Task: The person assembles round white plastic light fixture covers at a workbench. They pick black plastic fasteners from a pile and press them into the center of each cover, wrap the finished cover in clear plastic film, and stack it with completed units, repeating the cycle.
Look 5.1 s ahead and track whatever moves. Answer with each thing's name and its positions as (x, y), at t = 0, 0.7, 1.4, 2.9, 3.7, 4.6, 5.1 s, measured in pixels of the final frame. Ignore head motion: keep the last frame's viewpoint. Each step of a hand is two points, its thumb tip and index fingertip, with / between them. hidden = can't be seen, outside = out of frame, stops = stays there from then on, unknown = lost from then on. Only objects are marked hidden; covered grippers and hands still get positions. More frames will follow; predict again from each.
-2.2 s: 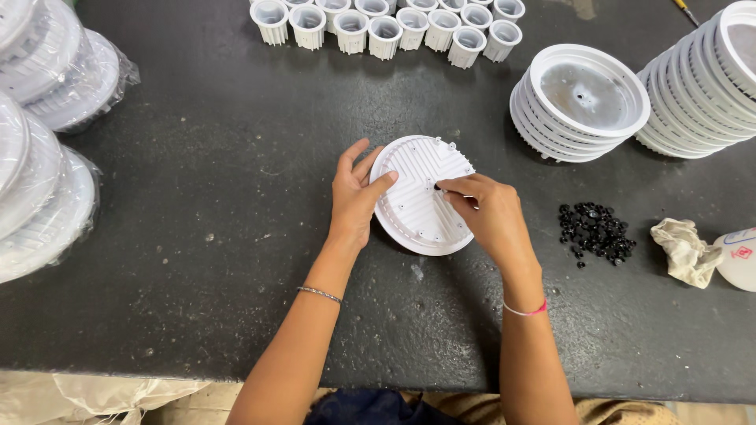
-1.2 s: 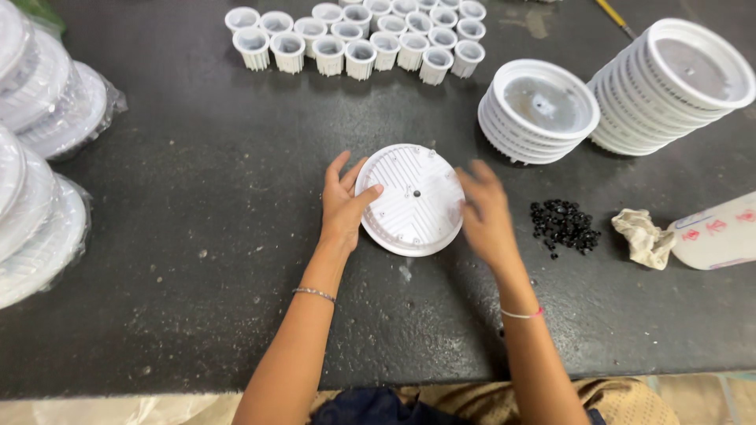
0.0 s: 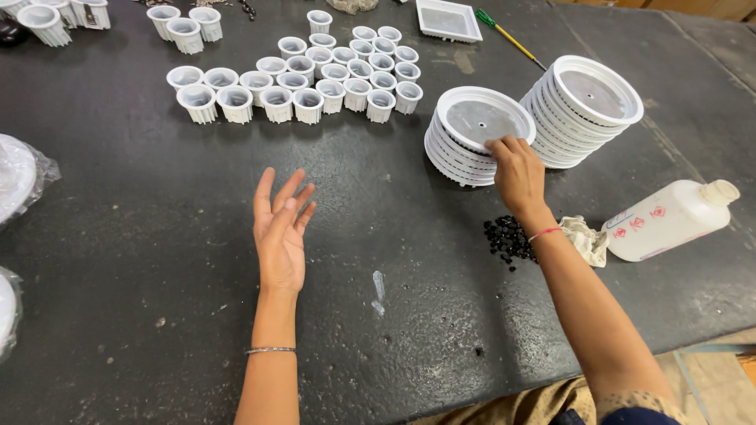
round white ribbed cover: (484, 119) (491, 116) hidden (502, 106) stops
round white ribbed cover: outside outside outside (406, 188) (391, 230) (385, 233) (375, 238)
round white ribbed cover: hidden hidden hidden hidden (454, 304) (497, 251) (490, 257)
clear plastic wrap: hidden hidden outside (473, 185) (440, 233) (447, 242) (436, 250)
left hand: (291, 202)/(271, 169) (317, 201)/(297, 169) (20, 264)/outside (497, 256)/(427, 166) (427, 227)/(382, 207) (513, 229)/(502, 210) (495, 232)/(492, 224)
right hand: (498, 154)/(488, 145) (494, 167)/(495, 148) (486, 189)/(490, 179) (494, 204)/(465, 177) (510, 194)/(477, 187) (486, 229)/(479, 205) (491, 231)/(482, 220)

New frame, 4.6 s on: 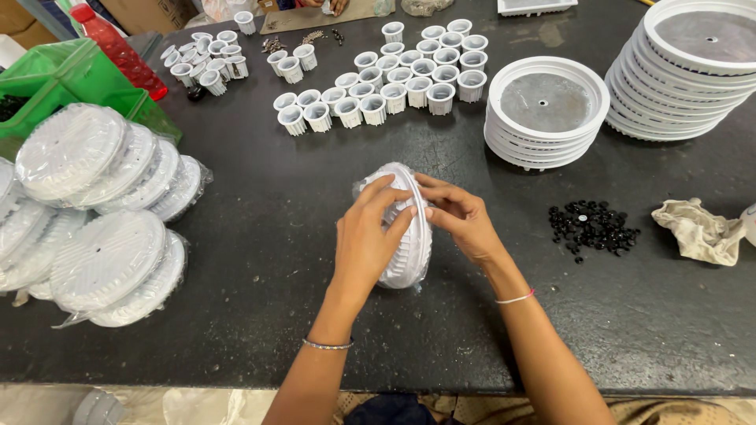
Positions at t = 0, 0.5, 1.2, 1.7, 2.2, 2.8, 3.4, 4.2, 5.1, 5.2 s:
round white ribbed cover: (397, 228) (391, 234) (395, 225) (361, 215) (382, 219) (383, 221) (361, 211) (422, 178) (413, 175) (412, 174)
round white ribbed cover: (422, 231) (419, 236) (414, 228) (387, 217) hidden hidden hidden hidden hidden hidden
clear plastic wrap: (395, 226) (388, 233) (397, 225) (378, 200) (384, 220) (395, 222) (370, 210) (334, 221) hidden hidden
left hand: (412, 209)/(407, 194) (410, 213)/(405, 207) (393, 191)/(393, 189) (320, 174)/(325, 173) (389, 178)/(387, 174) (344, 176)/(332, 172) (302, 186)/(306, 193) (333, 250)/(310, 202) (221, 353)/(217, 356) (228, 350)/(224, 354)
right hand: (427, 214)/(420, 194) (430, 216)/(423, 206) (423, 217)/(429, 210) (435, 197)/(437, 192) (422, 207)/(419, 189) (455, 191)/(457, 192) (409, 196)/(405, 200) (477, 176)/(477, 184) (454, 173)/(442, 174) (458, 171)/(443, 172)

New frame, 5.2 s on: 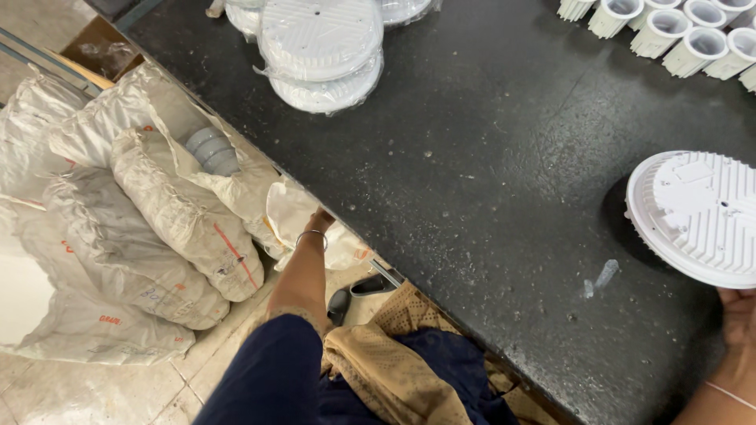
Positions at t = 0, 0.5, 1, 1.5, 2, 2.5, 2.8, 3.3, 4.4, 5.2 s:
round white ribbed cover: (712, 214) (704, 202) (681, 211) (678, 227) (658, 237) (640, 232) stops
small black fastener: hidden hidden hidden hidden hidden hidden hidden outside (706, 228) (678, 227)
left hand: (343, 212)/(335, 210) (324, 203)/(311, 198) (268, 126)/(246, 114) (616, 178)/(618, 157) (581, 208)/(578, 188) (567, 189)/(568, 178) (581, 167)/(582, 156) (583, 158)/(585, 148) (597, 164)/(599, 155) (598, 165)/(600, 157)
right hand: outside/(744, 237) (755, 243)/(730, 225) (748, 267)/(729, 273) outside/(735, 298) outside/(755, 256) outside outside outside (710, 243)/(722, 225) (683, 240)/(691, 220)

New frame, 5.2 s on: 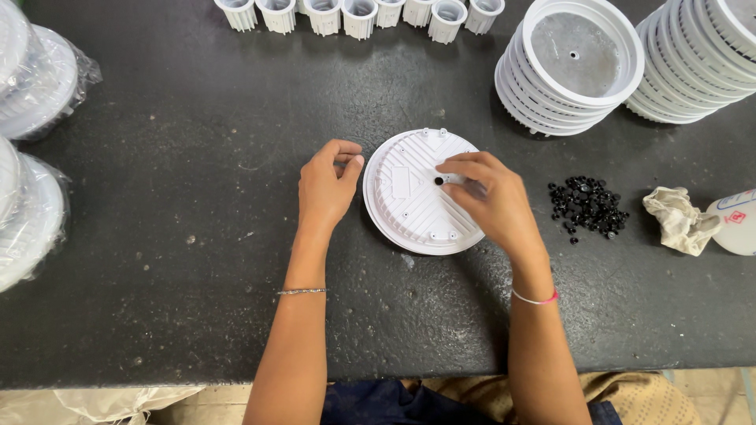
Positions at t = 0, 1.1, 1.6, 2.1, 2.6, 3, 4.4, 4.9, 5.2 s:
round white ribbed cover: (428, 189) (428, 189) (468, 203) (456, 128) (408, 140) (394, 148) (350, 125) (336, 117) (334, 119)
round white ribbed cover: hidden hidden (368, 203) (394, 218) stops
small black fastener: (438, 181) (424, 181) (472, 195) hidden hidden hidden hidden hidden hidden
left hand: (358, 158)/(357, 149) (355, 154)/(350, 153) (378, 152)/(379, 140) (311, 129)/(343, 92) (272, 125)/(320, 86) (271, 134)/(323, 111) (260, 126)/(297, 107) (245, 125)/(282, 105) (246, 125)/(279, 105)
right hand: (448, 189)/(442, 170) (462, 203)/(438, 175) (548, 194)/(519, 189) (624, 109)/(576, 60) (551, 122)/(491, 89) (553, 129)/(482, 93) (503, 126)/(464, 98) (340, 213)/(333, 174) (356, 192)/(342, 178)

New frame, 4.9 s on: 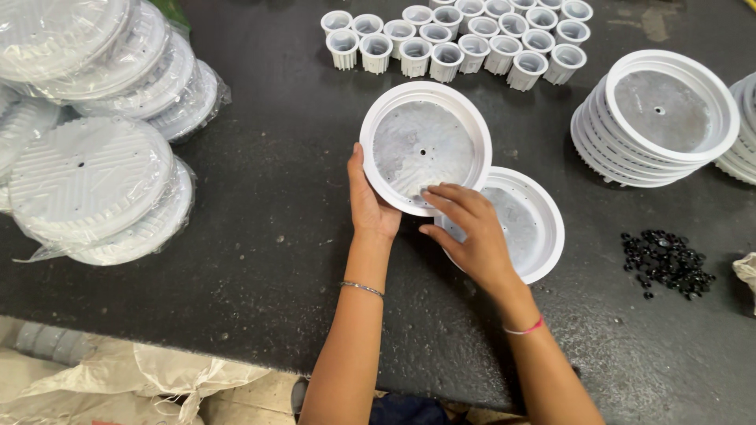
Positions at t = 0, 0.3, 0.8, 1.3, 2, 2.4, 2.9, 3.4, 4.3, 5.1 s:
round white ribbed cover: (425, 149) (426, 150) (607, 80) (665, 96) (677, 100) stops
round white ribbed cover: (502, 224) (502, 224) (502, 224) (502, 224) (502, 224) (502, 224) (552, 226) (509, 214) (478, 233) (478, 233)
left hand: (353, 148)/(382, 134) (354, 148)/(380, 134) (336, 145)/(370, 129) (341, 146)/(373, 134) (367, 149)/(388, 143) (425, 205)/(443, 188) (436, 221)/(452, 209) (423, 178)/(429, 178) (437, 188)/(425, 169) (437, 188)/(428, 173)
right hand: (425, 233)/(426, 197) (441, 216)/(432, 201) (607, 155)/(600, 140) (651, 144)/(652, 134) (559, 188)/(559, 175) (576, 228)/(572, 201) (568, 252)/(557, 235) (557, 217)/(546, 215) (619, 238)/(630, 235) (613, 237)/(620, 224)

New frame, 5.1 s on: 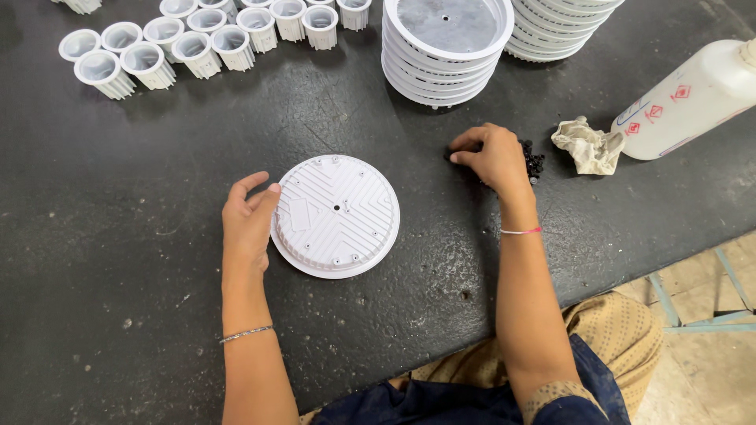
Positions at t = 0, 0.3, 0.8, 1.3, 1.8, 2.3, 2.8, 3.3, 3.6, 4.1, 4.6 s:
round white ribbed cover: (334, 215) (334, 215) (338, 211) (337, 210) (339, 211) (336, 213) (334, 210) (334, 119) outside (422, 3) (433, 8)
small black fastener: (449, 153) (437, 145) (340, 202) (338, 202) (337, 204) (334, 207) (339, 210) (326, 144) hidden hidden hidden
left hand: (276, 189)/(265, 176) (279, 188)/(266, 172) (285, 182)/(272, 168) (284, 183)/(272, 170) (283, 183)/(271, 169) (289, 186)/(268, 171) (296, 196)/(253, 154) (238, 188)/(174, 144) (217, 187)/(169, 150) (223, 186)/(175, 149) (227, 189)/(182, 152)
right hand: (457, 160)/(458, 145) (440, 154)/(442, 139) (350, 210)/(338, 194) (347, 211)/(336, 196) (353, 209)/(340, 198) (372, 216)/(339, 211) (389, 178)/(382, 148) (400, 158)/(398, 134) (434, 26)/(420, 9) (440, 57)/(421, 40) (488, 49)/(483, 49)

